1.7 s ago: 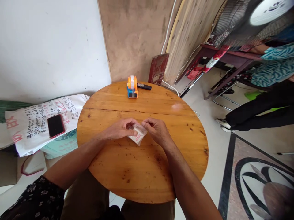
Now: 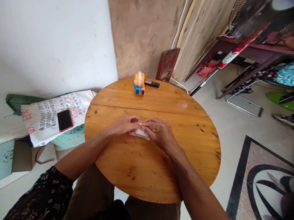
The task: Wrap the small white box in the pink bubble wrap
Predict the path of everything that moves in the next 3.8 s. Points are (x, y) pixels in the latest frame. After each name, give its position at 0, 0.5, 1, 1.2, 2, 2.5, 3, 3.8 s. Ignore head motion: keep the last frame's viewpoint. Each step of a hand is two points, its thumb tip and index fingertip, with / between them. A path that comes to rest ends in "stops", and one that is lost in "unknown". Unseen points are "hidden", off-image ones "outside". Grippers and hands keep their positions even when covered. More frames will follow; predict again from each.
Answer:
left hand: (141, 127)/(141, 126) (140, 125)/(139, 126) (140, 125)/(139, 125) (140, 126)/(139, 126) (140, 127)/(140, 125) (139, 124)/(138, 121) (140, 125)/(139, 122) (136, 119)/(137, 119)
right hand: (143, 126)/(140, 127) (143, 127)/(140, 128) (147, 127)/(142, 127) (147, 128)/(142, 129) (147, 128)/(140, 125) (152, 123)/(148, 123) (150, 124)/(146, 127) (152, 123)/(149, 125)

